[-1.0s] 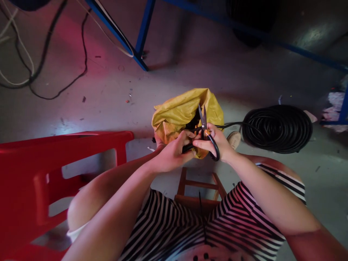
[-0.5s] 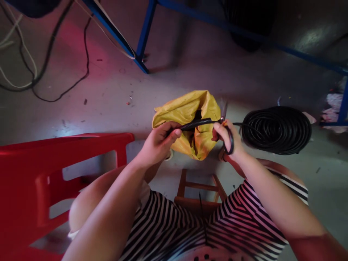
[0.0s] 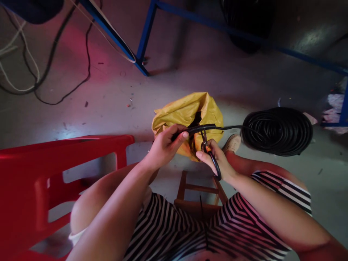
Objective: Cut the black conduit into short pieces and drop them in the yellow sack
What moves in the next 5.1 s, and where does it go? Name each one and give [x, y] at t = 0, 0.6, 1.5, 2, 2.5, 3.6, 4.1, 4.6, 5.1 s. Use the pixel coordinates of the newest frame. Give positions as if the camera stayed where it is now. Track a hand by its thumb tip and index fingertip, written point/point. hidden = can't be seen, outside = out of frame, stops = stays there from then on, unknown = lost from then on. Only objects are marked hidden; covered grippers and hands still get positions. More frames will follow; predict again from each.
short black conduit piece: [195, 130] [200, 130] [197, 136] stops
left hand: [189, 133]/[188, 134] [195, 134]/[194, 136] [195, 140]/[197, 141] [199, 141]/[198, 141] [197, 139]/[196, 139] [195, 138]/[197, 136] [196, 142]/[199, 140] stops

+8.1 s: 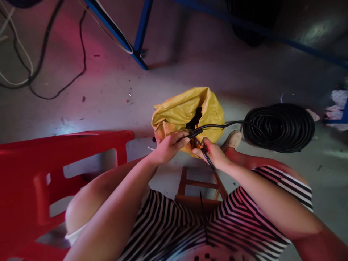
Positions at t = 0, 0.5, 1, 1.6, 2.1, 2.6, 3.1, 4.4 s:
black-handled scissors: [202, 148] [202, 147] [204, 138] [226, 123] [211, 147] [209, 148] [210, 146] [207, 146]
long coiled black conduit: hidden hidden [220, 127] [211, 120] [222, 122] [224, 124] [226, 124] [222, 124]
short black conduit piece: hidden hidden [186, 140] [194, 136] [191, 123] [198, 129] [199, 129] [195, 134]
right hand: [190, 151]/[203, 149] [190, 151]/[203, 150] [192, 146]/[205, 142] [211, 123]/[221, 125] [202, 149]/[207, 149] [196, 152]/[206, 148] [197, 149]/[207, 147] [197, 148]/[206, 149]

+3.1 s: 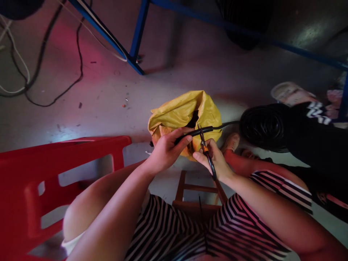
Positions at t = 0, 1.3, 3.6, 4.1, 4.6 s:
black-handled scissors: [206, 150] [203, 150] [205, 140] [206, 129] [207, 123]
long coiled black conduit: [220, 127] [217, 127] [216, 128] [203, 128] [195, 135]
short black conduit piece: [194, 133] [190, 138] [184, 147] [189, 163] [206, 201]
left hand: [192, 137]/[196, 131] [187, 143]/[193, 137] [187, 150]/[191, 149] [190, 169]/[193, 166] [204, 220]/[210, 206]
right hand: [192, 154]/[203, 151] [192, 153]/[202, 153] [194, 142]/[205, 143] unknown

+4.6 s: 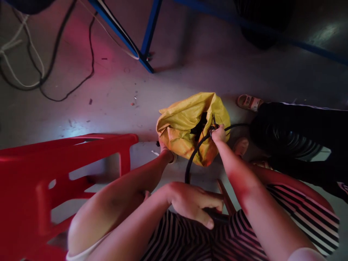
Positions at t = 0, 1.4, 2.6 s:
black-handled scissors: [215, 126] hidden [217, 142]
long coiled black conduit: [203, 139] [202, 141] [209, 158]
short black conduit piece: [216, 215] [217, 209] [240, 232]
left hand: [215, 240]/[220, 221] [216, 226]/[224, 213] outside/[243, 242]

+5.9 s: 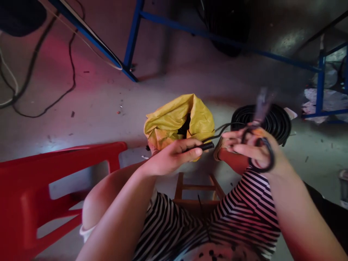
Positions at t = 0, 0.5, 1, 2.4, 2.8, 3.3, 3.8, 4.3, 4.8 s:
black-handled scissors: [258, 133] [218, 119] [289, 99] [214, 125] [218, 127] [202, 147] [199, 150] stops
long coiled black conduit: [219, 134] [209, 121] [225, 128] [202, 142] [202, 133] [209, 136] [208, 132] [207, 127] [208, 126]
short black conduit piece: [202, 147] [195, 137] [202, 144] [189, 145] [182, 138] [179, 130] [184, 134] stops
left hand: [203, 150]/[205, 153] [198, 141]/[196, 147] [205, 149]/[202, 153] [188, 149]/[183, 161] [175, 146]/[175, 150] [175, 135]/[176, 133] [186, 136]/[184, 138] [186, 134]/[186, 136] [187, 134]/[186, 136]
right hand: [239, 150]/[243, 138] [203, 130]/[213, 121] [256, 106]/[265, 102] [199, 136]/[211, 128] [210, 127]/[212, 131] [193, 149]/[198, 150] [189, 154]/[197, 152] stops

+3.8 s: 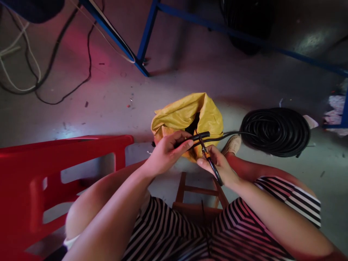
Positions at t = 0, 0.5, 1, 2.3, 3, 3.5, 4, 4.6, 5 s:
black-handled scissors: [208, 156] [207, 154] [207, 155] [205, 156] [199, 154] [202, 143] [216, 135] [206, 153] [206, 152]
long coiled black conduit: [221, 138] [220, 132] [221, 131] [218, 133] [214, 134] [217, 131] [202, 138] [220, 133] [220, 132]
short black conduit piece: [194, 138] [193, 136] [194, 136] [193, 145] [184, 142] [189, 153] [189, 133] [191, 136] [192, 137]
left hand: [196, 141]/[193, 142] [196, 139]/[195, 140] [197, 138]/[195, 139] [195, 148]/[195, 154] [188, 144]/[185, 151] [192, 159]/[193, 147] [184, 138]/[186, 138] [188, 141]/[190, 140] [191, 142]/[192, 143]
right hand: [197, 160]/[205, 157] [195, 158]/[205, 156] [194, 160]/[205, 156] [189, 161]/[200, 153] [186, 160]/[201, 157] [187, 156]/[201, 148] [204, 136]/[213, 136] [193, 158]/[203, 153] [194, 156]/[203, 153]

